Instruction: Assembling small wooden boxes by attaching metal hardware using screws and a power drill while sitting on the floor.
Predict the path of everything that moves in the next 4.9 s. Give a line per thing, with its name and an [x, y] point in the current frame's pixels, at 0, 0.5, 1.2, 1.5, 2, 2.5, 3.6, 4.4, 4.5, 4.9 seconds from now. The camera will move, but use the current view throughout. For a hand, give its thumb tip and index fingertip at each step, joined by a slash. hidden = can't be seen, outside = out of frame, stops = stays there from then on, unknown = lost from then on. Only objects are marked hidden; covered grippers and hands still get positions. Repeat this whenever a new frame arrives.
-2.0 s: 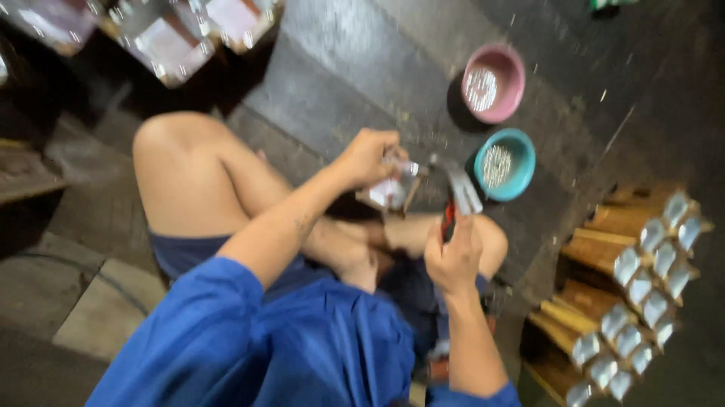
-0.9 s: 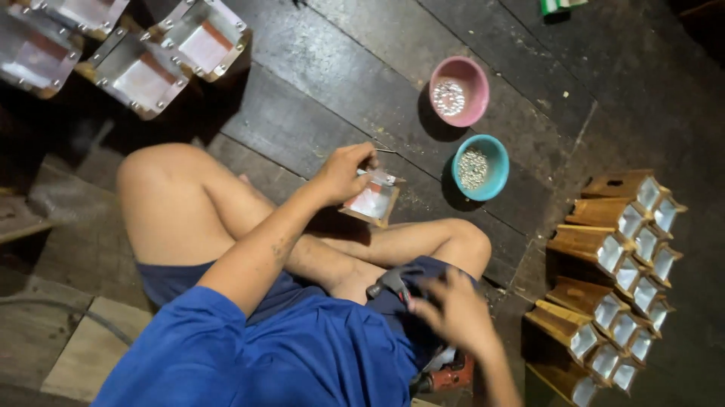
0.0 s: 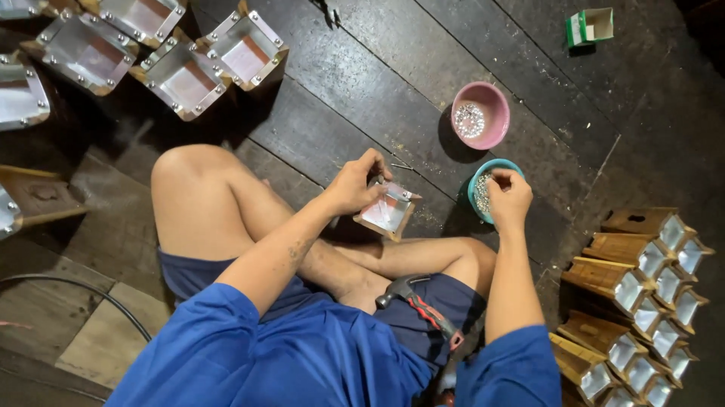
claw hammer with red and black handle: [423, 309] [423, 309] [423, 309] [423, 309] [423, 309] [423, 309] [423, 309] [429, 300] [437, 272] [412, 221]
right hand: [489, 184]/[491, 178] [391, 197]/[398, 191] [389, 194]/[396, 188] [392, 197]/[399, 189] [392, 197]/[399, 189] [395, 200]/[401, 192] [387, 194]/[401, 184] [422, 310]/[427, 294] [423, 283]/[433, 270] [402, 227]/[412, 207]

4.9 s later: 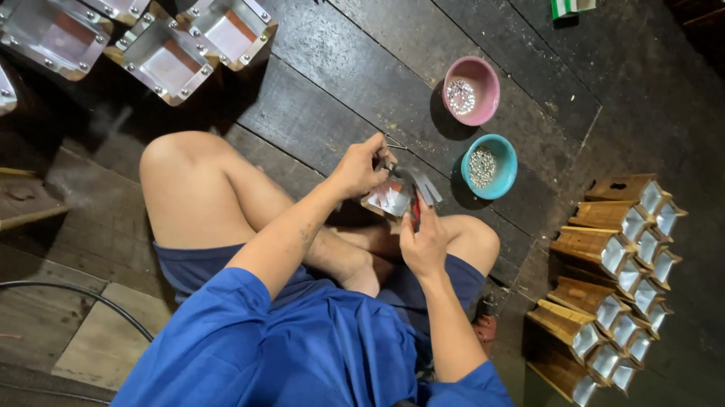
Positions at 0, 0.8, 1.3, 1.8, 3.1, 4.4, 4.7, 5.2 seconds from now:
claw hammer with red and black handle: [418, 210] [431, 209] [428, 281] [421, 277] [428, 280] stops
small wooden box with metal lining: [389, 196] [392, 195] [392, 200] [391, 196] [397, 197] [402, 193] [403, 199] [405, 191]
left hand: [385, 174]/[380, 157] [385, 173]/[381, 155] [389, 178]/[396, 162] [380, 178]/[383, 159] [393, 177]/[399, 161] [398, 175]/[406, 152] [403, 178]/[412, 165] [404, 183]/[406, 174]
right hand: [409, 218]/[419, 196] [413, 211]/[422, 189] [424, 296]/[435, 262] [414, 256]/[421, 239] [414, 207]/[413, 204] [423, 186]/[425, 176] [417, 180]/[421, 172] [419, 192]/[418, 178]

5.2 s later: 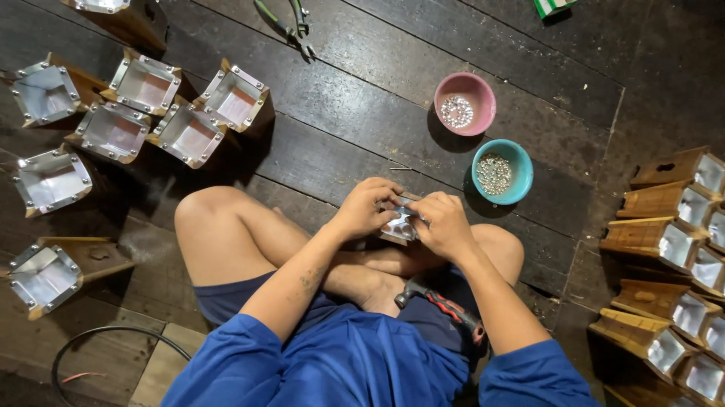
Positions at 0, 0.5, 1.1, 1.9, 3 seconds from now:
left hand: [396, 216]/[395, 208] [395, 215]/[393, 200] [394, 207]/[392, 193] [393, 207]/[398, 192] [394, 214]/[399, 199]
right hand: [415, 222]/[410, 208] [414, 215]/[410, 206] [411, 205]/[406, 197] [402, 209]/[409, 204] [414, 220]/[418, 206]

